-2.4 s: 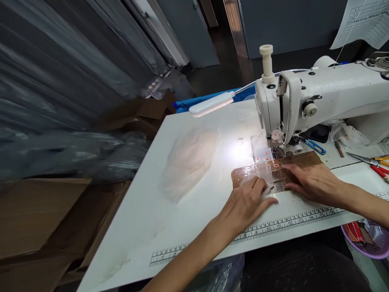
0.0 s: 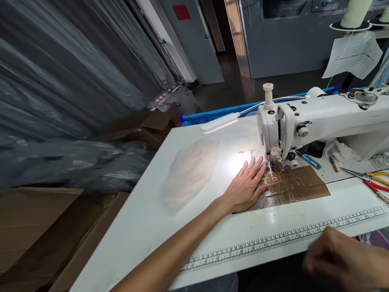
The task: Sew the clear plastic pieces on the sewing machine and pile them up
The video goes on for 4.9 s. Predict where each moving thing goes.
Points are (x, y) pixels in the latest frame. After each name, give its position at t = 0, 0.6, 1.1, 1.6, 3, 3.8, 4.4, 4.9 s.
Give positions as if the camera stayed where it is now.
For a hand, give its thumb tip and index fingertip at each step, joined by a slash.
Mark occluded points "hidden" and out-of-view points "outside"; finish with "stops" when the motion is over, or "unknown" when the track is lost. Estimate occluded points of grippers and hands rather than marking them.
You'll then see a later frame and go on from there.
clear plastic piece: (252, 172) (251, 186) (260, 185) (265, 181) (265, 179) (265, 177) (267, 178) (266, 173)
left hand: (267, 185)/(267, 164) (260, 159)/(262, 160) (265, 158)/(263, 163) (270, 206)/(273, 207) (270, 178)/(271, 169) (270, 180)/(273, 170) (271, 180)/(272, 170) (272, 185)/(274, 182)
right hand: (313, 266)/(318, 278) (263, 211)/(261, 208) (283, 184)/(274, 181) (278, 180)/(269, 175) (282, 186)/(271, 184) stops

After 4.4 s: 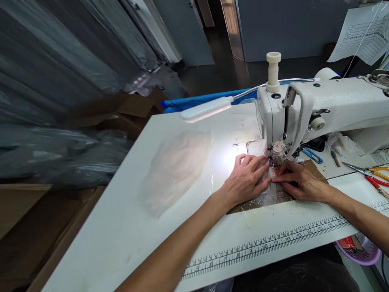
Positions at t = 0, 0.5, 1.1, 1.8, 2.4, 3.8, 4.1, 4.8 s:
clear plastic piece: (265, 174) (265, 170) (264, 171) (262, 166) (262, 167) (251, 155) (249, 154) (253, 159)
left hand: (270, 177)/(271, 166) (271, 183)/(273, 179) (271, 180)/(271, 173) (270, 185)/(272, 189) (269, 189)/(271, 183) (269, 179)/(267, 168) (266, 173)/(266, 159) (257, 172)/(256, 170)
right hand: (282, 183)/(270, 182) (282, 184)/(271, 182) (281, 181)/(271, 178) (280, 179)/(269, 171) (280, 180)/(269, 173) unknown

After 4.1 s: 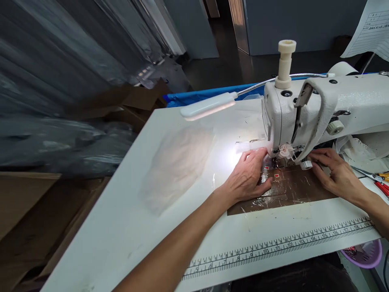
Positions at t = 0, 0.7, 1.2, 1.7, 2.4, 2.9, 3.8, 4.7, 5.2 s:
clear plastic piece: (252, 154) (257, 159) (260, 163) (254, 183) (250, 184) (248, 185) (246, 190) (249, 194) (238, 184)
blue thread snips: (320, 157) (320, 157) (320, 157) (320, 157) (313, 173) (269, 176) (262, 179) (277, 181) (258, 172)
left hand: (270, 175)/(271, 160) (260, 174)/(259, 171) (261, 171)/(259, 173) (257, 191)/(255, 192) (249, 186)/(248, 194) (245, 188)/(248, 194) (263, 205)/(257, 199) (252, 176)/(245, 179) (237, 166)/(229, 149)
right hand: (312, 164)/(304, 157) (353, 169)/(345, 166) (339, 160)/(336, 154) (360, 172)/(356, 167) (312, 175)/(312, 177) (274, 179)/(270, 170) (263, 173)/(276, 187) (265, 186)/(267, 174) (250, 173)/(259, 183)

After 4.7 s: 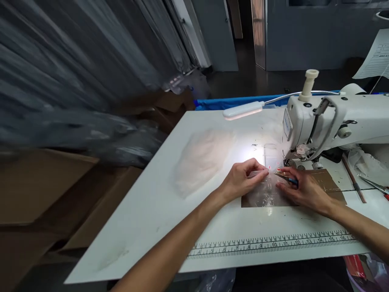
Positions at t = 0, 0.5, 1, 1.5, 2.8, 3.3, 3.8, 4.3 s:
clear plastic piece: (263, 188) (255, 178) (253, 179) (253, 183) (260, 185) (264, 181) (250, 174) (251, 175)
blue thread snips: (289, 178) (273, 169) (264, 164) (257, 165) (327, 182) stops
left hand: (267, 172)/(260, 175) (257, 161)/(249, 148) (255, 163)/(247, 148) (253, 165)/(244, 141) (256, 166)/(259, 167) (277, 156)/(279, 155) (248, 145)/(240, 143) (252, 147)/(249, 135)
right hand: (278, 183)/(279, 174) (264, 171)/(272, 180) (264, 158)/(261, 175) (256, 163)/(265, 177) (289, 183)/(284, 184) (274, 169)/(276, 177) (252, 150)/(252, 157) (257, 157)/(252, 154)

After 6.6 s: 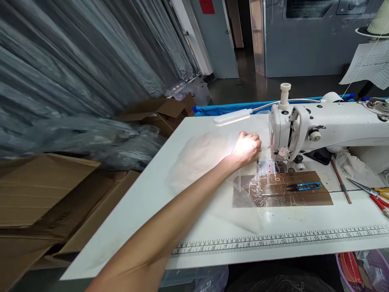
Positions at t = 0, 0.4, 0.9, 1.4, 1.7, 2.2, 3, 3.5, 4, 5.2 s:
clear plastic piece: (244, 182) (244, 189) (254, 188) (257, 188) (256, 188) (253, 186) (253, 186) (252, 178) (248, 177) (262, 212)
left hand: (258, 149)/(258, 153) (252, 171)/(250, 171) (269, 181)/(267, 182) (273, 178)/(274, 172) (272, 176)/(274, 169) (272, 171)/(274, 168) (270, 172)/(274, 171) (266, 157)/(268, 154) (261, 151)/(263, 145) (257, 201)/(255, 199)

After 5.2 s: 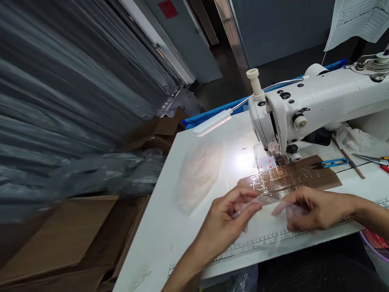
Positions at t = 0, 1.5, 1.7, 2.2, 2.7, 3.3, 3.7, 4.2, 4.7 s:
clear plastic piece: (267, 211) (273, 185) (264, 188) (268, 174) (265, 170) (269, 173) stops
left hand: (259, 202)/(258, 199) (266, 173)/(266, 177) (266, 164)/(265, 170) (272, 185)/(272, 181) (261, 170)/(260, 178) (273, 188)/(278, 188) (274, 190)/(278, 191) (273, 185)/(276, 187) (276, 187)/(279, 187)
right hand: (285, 229)/(269, 221) (278, 179)/(279, 184) (277, 179)/(279, 184) (282, 175)/(273, 171) (287, 177)/(276, 174) (287, 174)/(275, 172) (286, 175)/(278, 174) (285, 176)/(273, 170) (286, 177)/(274, 172)

